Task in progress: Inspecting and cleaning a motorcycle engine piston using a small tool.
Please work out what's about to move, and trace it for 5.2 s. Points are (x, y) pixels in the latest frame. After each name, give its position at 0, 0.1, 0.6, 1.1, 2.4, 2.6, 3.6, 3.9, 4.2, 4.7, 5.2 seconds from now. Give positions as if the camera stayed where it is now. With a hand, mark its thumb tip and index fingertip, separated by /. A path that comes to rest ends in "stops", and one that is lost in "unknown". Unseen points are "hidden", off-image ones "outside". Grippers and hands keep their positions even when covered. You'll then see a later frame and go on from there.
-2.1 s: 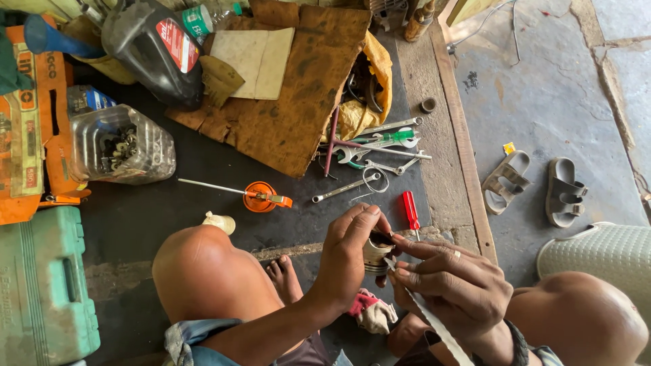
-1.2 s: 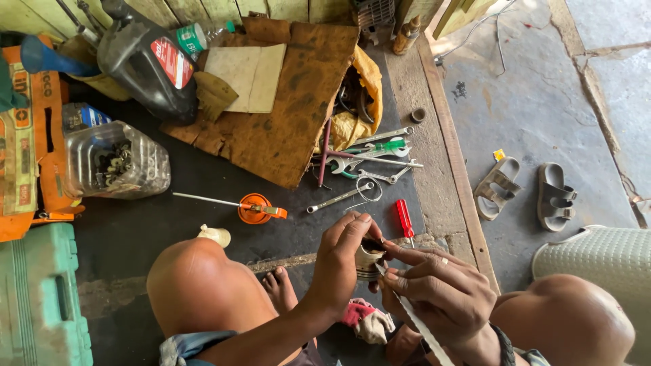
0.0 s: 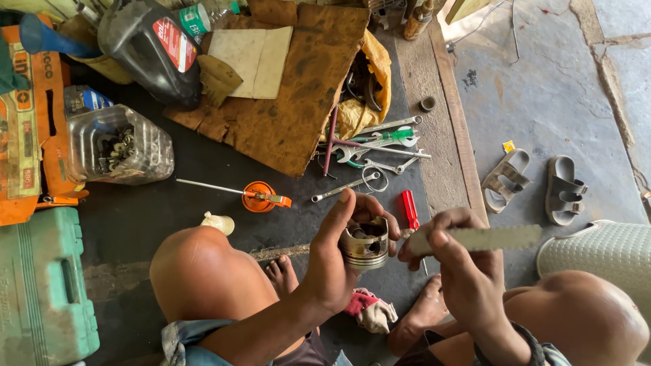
metal engine piston: (365, 245) (366, 245) (367, 247) (351, 237) (357, 246) (357, 246) (356, 247) (358, 248) (355, 245) (357, 248) (360, 249)
flat steel blade: (475, 240) (473, 229) (447, 268) (446, 264) (450, 255) (448, 253) (450, 262) (453, 259) (441, 268) (452, 295) (449, 273)
left hand: (341, 192)/(377, 215) (343, 193)/(380, 214) (371, 215)/(374, 216) (376, 228)/(352, 212) (388, 237)/(369, 230) (389, 236)/(369, 231) (388, 237)/(369, 234) (390, 237)/(372, 235) (387, 235)/(367, 230) (391, 239)/(371, 234) (394, 239)/(376, 237)
right hand: (440, 237)/(433, 231) (442, 229)/(433, 217) (406, 268)/(414, 267) (410, 265)/(404, 267) (400, 261)/(383, 253) (400, 261)/(382, 254) (393, 264)/(378, 257) (398, 261)/(383, 254) (388, 275)/(378, 271) (389, 273)/(390, 262) (395, 272)/(395, 277)

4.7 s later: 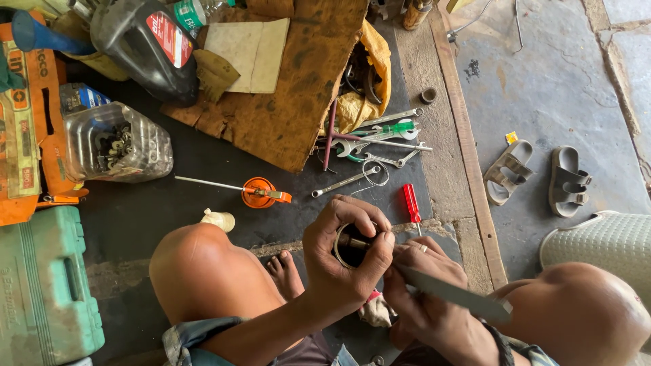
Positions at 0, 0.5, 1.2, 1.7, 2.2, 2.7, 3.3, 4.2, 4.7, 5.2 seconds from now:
metal engine piston: (354, 246) (357, 247) (357, 246) (355, 246) (351, 240) (348, 236) (351, 241) (348, 240) (349, 235) (349, 233)
flat steel blade: (452, 292) (449, 269) (453, 260) (452, 264) (438, 261) (435, 265) (447, 271) (425, 268) (429, 269) (416, 264)
left hand: (389, 236)/(368, 231) (392, 236)/(374, 234) (389, 237)/(370, 232) (386, 234)/(366, 232) (378, 231)/(357, 226) (375, 226)/(352, 219) (377, 232)/(356, 225) (370, 230)/(343, 220) (368, 224)/(342, 217) (366, 224)/(345, 215)
right hand: (388, 270)/(388, 259) (394, 269)/(394, 274) (397, 263)/(387, 262) (395, 262)/(385, 262) (393, 261)/(373, 248) (392, 262)/(378, 265) (397, 259)/(374, 251) (389, 263)/(367, 256) (387, 261)/(371, 269) (381, 262)/(374, 272)

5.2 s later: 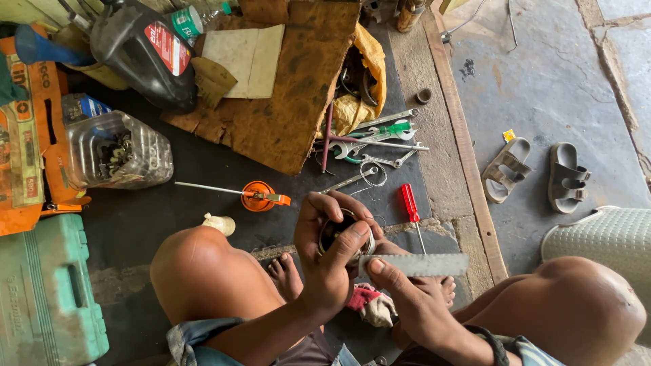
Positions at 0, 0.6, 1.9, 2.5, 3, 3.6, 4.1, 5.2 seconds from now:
metal engine piston: (344, 236) (345, 237) (355, 235) (361, 242) stops
flat steel blade: (413, 265) (427, 269) (451, 246) (434, 250) (431, 252) (429, 253) (432, 252) (432, 258)
left hand: (360, 227)/(339, 218) (365, 226)/(342, 221) (355, 209)/(348, 196) (320, 181)/(362, 203) (325, 184)/(368, 207) (334, 187)/(367, 208) stops
right hand: (378, 264)/(372, 274) (383, 262)/(367, 268) (407, 245)/(416, 229) (391, 252)/(403, 241) (390, 251)/(401, 244) (391, 254)/(395, 246) (393, 249)/(403, 245) (392, 251)/(402, 247)

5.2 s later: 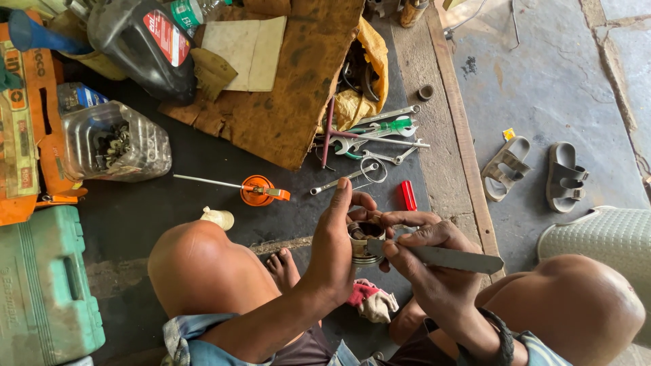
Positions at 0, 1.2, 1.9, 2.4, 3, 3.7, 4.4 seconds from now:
metal engine piston: (365, 243) (364, 242) (364, 241) (365, 247) (366, 249) (378, 237) (377, 243)
flat steel blade: (435, 256) (432, 261) (429, 249) (431, 244) (433, 239) (467, 228) (442, 223)
left hand: (336, 182)/(371, 205) (336, 185)/(369, 209) (337, 183)/(368, 206) (348, 180)/(374, 208) (348, 179)/(381, 211) (375, 197)/(390, 204) (377, 199)/(390, 221)
right hand: (395, 248)/(405, 245) (386, 252)/(403, 249) (386, 249)/(394, 236) (384, 255)/(391, 238) (390, 255)/(395, 242) (407, 239)/(408, 232) (394, 240)/(401, 235)

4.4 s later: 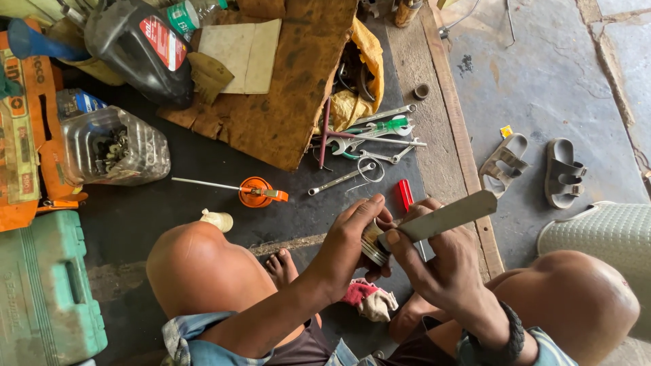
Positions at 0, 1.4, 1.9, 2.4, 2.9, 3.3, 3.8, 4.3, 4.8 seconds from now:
metal engine piston: (374, 242) (373, 243) (372, 234) (359, 220) (361, 221) (364, 229) (366, 231) (370, 239) (372, 239)
flat steel blade: (437, 221) (427, 218) (528, 200) (441, 218) (436, 231) (433, 228) (433, 215) (417, 218) (438, 223)
left hand: (373, 199)/(387, 220) (375, 200)/(382, 217) (361, 192)/(378, 209) (338, 183)/(360, 199) (341, 183)/(363, 201) (351, 192)/(367, 205) (355, 192)/(369, 206) (364, 200)/(376, 213) (363, 197)/(379, 215)
right hand: (391, 238)/(398, 233) (389, 249)/(388, 235) (522, 210)/(477, 207) (408, 217)/(413, 208) (403, 226)/(410, 214) (393, 231)/(398, 217) (395, 227)/(398, 216) (388, 242)/(387, 227) (399, 233)/(393, 225)

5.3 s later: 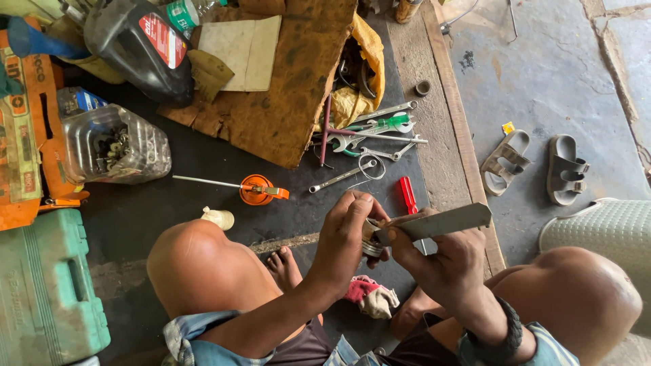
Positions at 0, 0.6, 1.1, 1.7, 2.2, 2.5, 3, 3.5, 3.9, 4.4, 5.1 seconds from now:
metal engine piston: (371, 238) (373, 239) (372, 243) (374, 215) (372, 215) (367, 222) (366, 219) (369, 220) (369, 222) (367, 230) (370, 231)
flat steel blade: (433, 225) (434, 222) (421, 228) (486, 204) (484, 207) (468, 209) (449, 211) (442, 215) (436, 218) (453, 226) (429, 254)
left hand: (363, 197)/(377, 214) (366, 199)/(379, 216) (369, 200)/(381, 217) (359, 188)/(383, 192) (364, 186)/(382, 194) (364, 188)/(362, 196) (355, 182)/(365, 196) (359, 184)/(362, 199) (358, 183)/(355, 201) (349, 183)/(374, 202) (353, 182)/(382, 209)
right hand: (394, 234)/(395, 226) (396, 233)/(399, 223) (388, 250)/(390, 231) (442, 207)/(441, 198) (439, 211)/(434, 201) (423, 215)/(422, 206) (407, 217)/(406, 211) (401, 220)/(401, 215) (397, 229)/(400, 226) (406, 237)/(409, 228) (398, 229)/(386, 238)

